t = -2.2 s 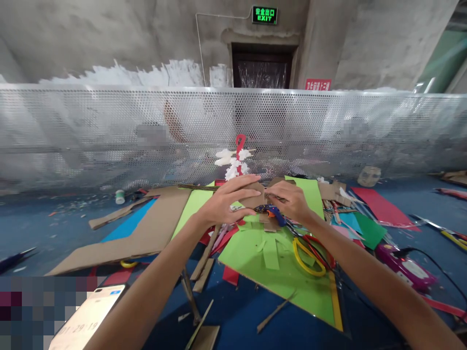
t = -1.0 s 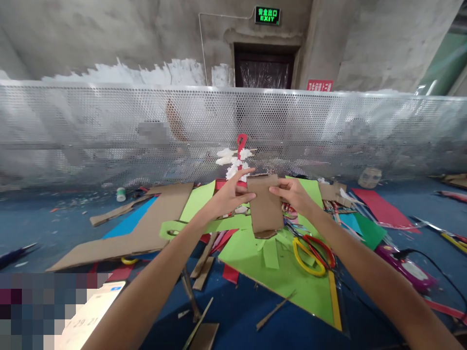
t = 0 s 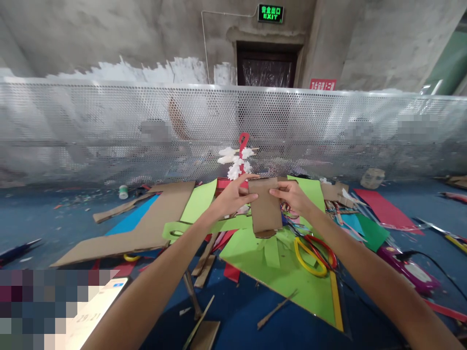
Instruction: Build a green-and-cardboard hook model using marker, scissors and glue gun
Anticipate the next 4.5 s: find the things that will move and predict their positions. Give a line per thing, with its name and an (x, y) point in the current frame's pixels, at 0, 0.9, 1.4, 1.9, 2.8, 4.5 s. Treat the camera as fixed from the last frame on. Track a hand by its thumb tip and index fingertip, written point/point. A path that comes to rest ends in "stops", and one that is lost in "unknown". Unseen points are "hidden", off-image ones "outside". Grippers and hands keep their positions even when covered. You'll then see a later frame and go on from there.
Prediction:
cardboard model with green hook: (266, 206) (266, 206) (265, 205) (260, 187) (264, 192) (258, 202)
left hand: (258, 196)/(257, 178) (258, 197)/(258, 178) (258, 197)/(259, 178) (247, 198)/(251, 170) (242, 202)/(259, 176) unknown
right hand: (269, 191)/(267, 190) (269, 192)/(267, 190) (269, 192)/(268, 192) (273, 191)/(267, 176) (267, 199)/(259, 183) (266, 194)/(265, 191)

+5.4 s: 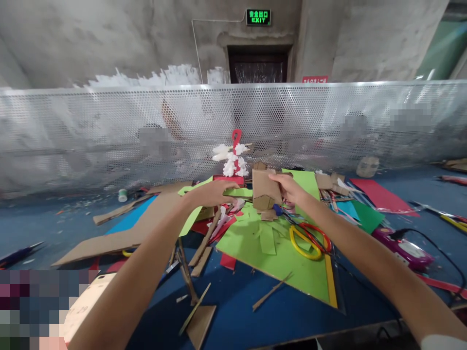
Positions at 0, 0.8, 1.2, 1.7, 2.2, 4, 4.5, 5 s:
cardboard model with green hook: (266, 188) (264, 189) (266, 184) (264, 182) (261, 184) (271, 178) (274, 178) (262, 195)
left hand: (238, 201)/(239, 189) (227, 202)/(232, 192) (236, 196)/(238, 187) (243, 189)/(247, 189) (246, 193)/(245, 189) (265, 226)/(290, 233) (240, 196)/(239, 201) (232, 199)/(232, 209)
right hand: (267, 176)/(268, 178) (268, 179)/(267, 178) (271, 174)/(271, 173) (269, 172)/(268, 173) (267, 173)/(267, 174) (275, 168)/(276, 170) (278, 168)/(279, 169) (271, 186)/(270, 185)

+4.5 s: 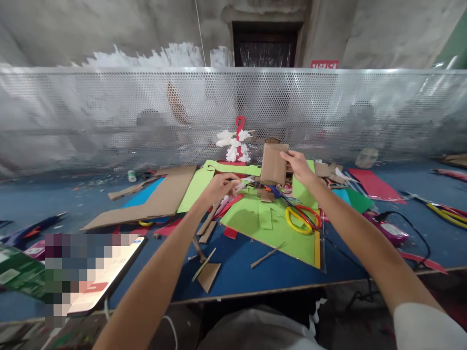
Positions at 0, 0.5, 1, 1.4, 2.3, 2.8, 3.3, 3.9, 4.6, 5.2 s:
cardboard model with green hook: (274, 163) (263, 178) (262, 178) (262, 180) (261, 182) (261, 181) (257, 179) (261, 176) (260, 175) (268, 173)
left hand: (242, 178)/(241, 183) (235, 180)/(235, 190) (237, 185)/(235, 192) (240, 189)/(235, 193) (238, 185)/(233, 195) (240, 184)/(235, 194) (242, 188)/(238, 187) (247, 193)/(240, 193) (242, 186)/(240, 190) (240, 180)/(240, 181)
right hand: (279, 154)/(280, 156) (271, 169)/(271, 170) (266, 179)/(267, 176) (266, 179)/(267, 177) (264, 181)/(266, 179) (268, 177)/(275, 165) (272, 181)/(277, 156) (268, 185)/(271, 158) (268, 184)/(275, 155) (275, 172)/(274, 171)

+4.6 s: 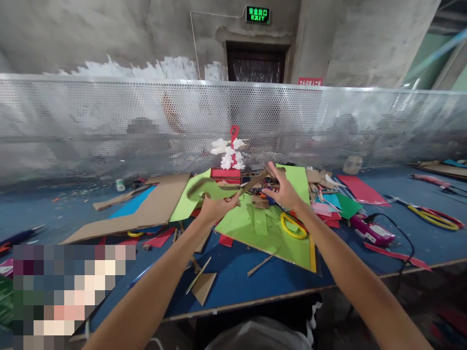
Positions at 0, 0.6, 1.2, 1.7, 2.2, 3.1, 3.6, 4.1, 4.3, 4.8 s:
cardboard model with green hook: (255, 181) (262, 179) (277, 168) (278, 169) (280, 168) (278, 171) (290, 164) (294, 164) (293, 165) (290, 165)
rectangular light green paper sheet: (188, 199) (188, 199) (188, 199) (190, 194) (218, 158) (236, 202) (235, 199) (224, 222) (235, 253) (240, 255)
left hand: (238, 192)/(236, 196) (236, 186)/(236, 187) (223, 207)/(229, 200) (211, 200)/(209, 201) (215, 183)/(223, 170) (215, 200)/(212, 190) (210, 188)/(206, 188) (210, 210)/(206, 210) (214, 220)/(210, 217) (273, 207)/(277, 196)
right hand: (263, 189)/(269, 161) (269, 177)/(269, 177) (283, 169)/(285, 171) (284, 170)/(286, 171) (287, 168)/(288, 170) (284, 169)/(284, 171) (296, 165)/(297, 170) (298, 164)/(301, 169) (297, 166)/(300, 170) (294, 166)/(296, 169)

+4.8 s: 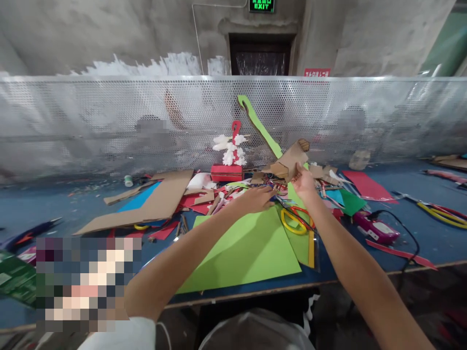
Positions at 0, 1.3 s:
left hand: (273, 204)/(278, 193) (282, 194)/(286, 194)

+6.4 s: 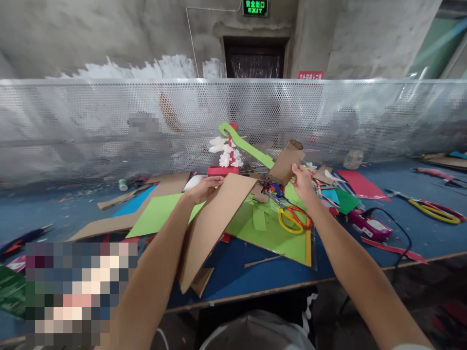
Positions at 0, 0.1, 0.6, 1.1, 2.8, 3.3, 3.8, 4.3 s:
cardboard model with green hook: (286, 163) (292, 162) (324, 145) (307, 152) (308, 156) (282, 167) (277, 165) (272, 168)
flat brown cardboard sheet: (216, 224) (218, 217) (266, 174) (275, 169) (284, 169) stops
light green paper sheet with cut-out edge: (292, 193) (292, 193) (292, 193) (292, 193) (255, 181) (212, 189) (235, 178) (232, 180)
left hand: (224, 184)/(224, 182) (220, 181)/(220, 180) (232, 167)/(231, 167) (262, 169)/(259, 166) (251, 163)/(253, 160) (223, 175)/(227, 167) (242, 161)/(238, 163) (236, 162)/(238, 164)
right hand: (291, 163)/(294, 167) (296, 160)/(299, 167) (325, 148)/(326, 156) (313, 152)/(315, 162) (311, 156)/(312, 164) (287, 166)/(294, 172) (279, 168)/(287, 173) (279, 169)/(283, 170)

